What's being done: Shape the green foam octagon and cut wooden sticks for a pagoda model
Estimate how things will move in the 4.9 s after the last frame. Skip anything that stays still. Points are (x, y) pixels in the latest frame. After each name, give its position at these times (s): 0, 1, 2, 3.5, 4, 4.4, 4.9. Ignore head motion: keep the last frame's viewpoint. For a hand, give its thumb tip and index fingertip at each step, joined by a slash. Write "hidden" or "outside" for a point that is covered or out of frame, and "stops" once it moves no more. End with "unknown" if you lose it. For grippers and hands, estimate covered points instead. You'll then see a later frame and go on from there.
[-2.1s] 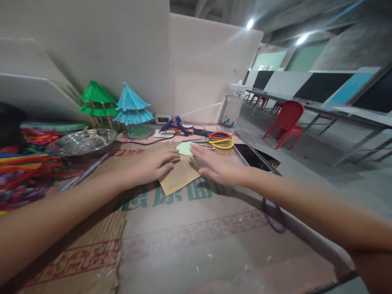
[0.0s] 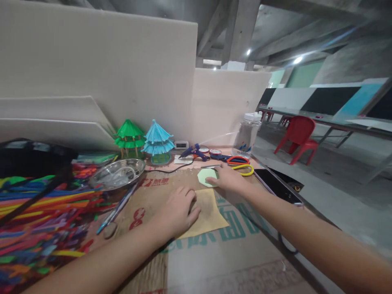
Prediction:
light green foam octagon: (208, 176) (213, 201) (218, 197) (212, 202) (209, 201) (209, 199) (207, 196)
yellow sandpaper sheet: (201, 213) (205, 230) (206, 223) (206, 229) (205, 229) (205, 231) (206, 233)
left hand: (197, 207)/(194, 204) (200, 208)/(194, 215) (206, 229)/(200, 239) (206, 239)/(201, 223) (206, 242)/(200, 222) stops
right hand: (207, 178)/(213, 171) (218, 192)/(207, 189) (215, 201)/(216, 202) (209, 210)/(200, 193) (209, 207)/(203, 195) (209, 206)/(207, 196) (206, 204)/(206, 195)

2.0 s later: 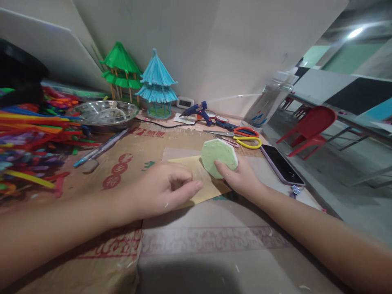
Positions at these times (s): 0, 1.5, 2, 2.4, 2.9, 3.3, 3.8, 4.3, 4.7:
light green foam octagon: (219, 158) (212, 162) (208, 160) (208, 159) (207, 155) (218, 151) (215, 155) (219, 150) (219, 150)
yellow sandpaper sheet: (200, 180) (198, 186) (197, 186) (197, 187) stops
left hand: (199, 185)/(190, 194) (196, 195)/(194, 181) (196, 198)/(192, 180) (196, 198)/(193, 179) (197, 199)/(193, 181) (202, 181)/(196, 171) (201, 173)/(187, 174) (194, 176)/(191, 171) (193, 172)/(192, 173)
right hand: (214, 162)/(214, 164) (205, 169)/(199, 152) (206, 166)/(201, 155) (207, 165)/(205, 157) (203, 163)/(205, 155) (213, 153)/(215, 161) (209, 169)/(212, 177) (215, 150)/(214, 153) (212, 156)/(210, 148)

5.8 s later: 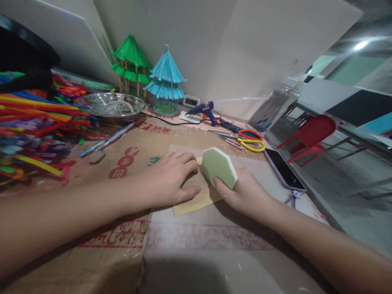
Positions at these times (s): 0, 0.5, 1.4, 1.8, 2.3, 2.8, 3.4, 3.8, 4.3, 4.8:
light green foam octagon: (219, 167) (220, 147) (216, 149) (223, 153) (218, 154) (214, 154) (210, 153) (210, 156) (221, 149) (215, 155)
left hand: (198, 188)/(194, 176) (197, 165)/(197, 164) (200, 162)/(193, 166) (197, 157)/(191, 168) (195, 184)/(195, 172) (199, 190)/(195, 177) (199, 191)/(195, 179) (199, 190)/(195, 179) (197, 158)/(198, 162) (203, 164)/(197, 167)
right hand: (213, 179)/(210, 175) (221, 153)/(214, 156) (211, 163)/(210, 177) (223, 154)/(216, 160) (215, 159)/(214, 135) unknown

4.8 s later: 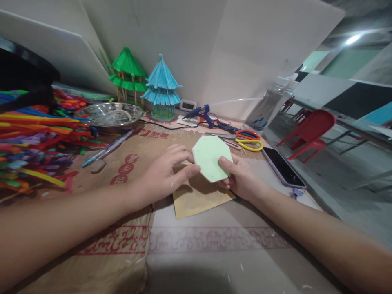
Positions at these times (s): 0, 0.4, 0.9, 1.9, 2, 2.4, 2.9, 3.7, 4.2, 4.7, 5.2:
light green foam octagon: (212, 158) (211, 157) (216, 154) (219, 159) (224, 158) (216, 162) (214, 168) (220, 149) (214, 156) (214, 156) (220, 171)
left hand: (200, 167)/(196, 171) (201, 166)/(197, 170) (202, 169)/(198, 170) (198, 170)/(194, 171) (197, 177)/(194, 171) (197, 190)/(193, 176) (196, 189)/(192, 177) (194, 166)/(197, 168) (198, 161)/(192, 166) (199, 163)/(192, 170) (196, 183)/(192, 178)
right hand: (219, 158)/(215, 162) (219, 156)/(217, 165) (218, 160)/(215, 157) (218, 163)/(216, 156) (217, 166)/(216, 149) (214, 174)/(209, 141) (213, 178)/(205, 147) (222, 152)/(221, 137) (218, 157)/(213, 148) (219, 157)/(211, 149) (222, 167)/(212, 143)

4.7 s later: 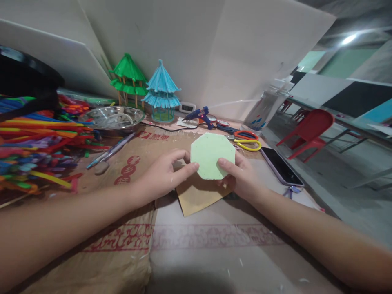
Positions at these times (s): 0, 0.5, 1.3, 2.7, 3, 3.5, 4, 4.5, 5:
light green foam octagon: (213, 156) (219, 171) (217, 175) (215, 158) (211, 145) (216, 159) (219, 172) (215, 166) (214, 166)
left hand: (199, 163)/(192, 170) (196, 183)/(192, 178) (196, 185)/(193, 180) (195, 158)/(189, 170) (194, 155)/(187, 167) (201, 190)/(196, 178) stops
right hand: (217, 157)/(210, 150) (221, 166)/(211, 144) (216, 168)/(207, 153) (221, 148)/(213, 132) (222, 156)/(207, 143) (214, 162)/(210, 154) (214, 175)/(208, 167) stops

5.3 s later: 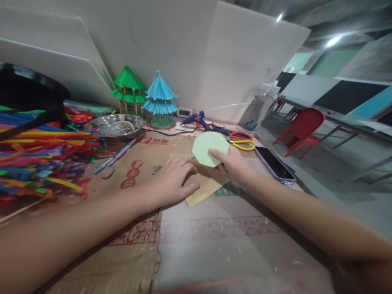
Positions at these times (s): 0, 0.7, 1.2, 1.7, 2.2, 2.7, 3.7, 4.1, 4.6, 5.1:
light green foam octagon: (210, 149) (212, 156) (212, 157) (216, 154) (212, 157) (212, 157) (211, 158) (216, 155) (216, 158) (221, 161)
left hand: (198, 182)/(195, 174) (201, 175)/(195, 169) (200, 168)/(195, 177) (204, 175)/(200, 177) (208, 179)/(207, 180) (210, 179)/(212, 181) (209, 171)/(201, 184) (205, 170)/(204, 175) (204, 170)/(197, 182) (200, 180)/(200, 172)
right hand: (206, 149)/(206, 149) (214, 156)/(213, 162) (214, 156)/(213, 163) (214, 159)/(208, 162) (212, 158)/(206, 166) (212, 158)/(206, 165) (211, 158)/(205, 168) (214, 158)/(207, 161) (210, 164)/(208, 155) (217, 166)/(214, 160)

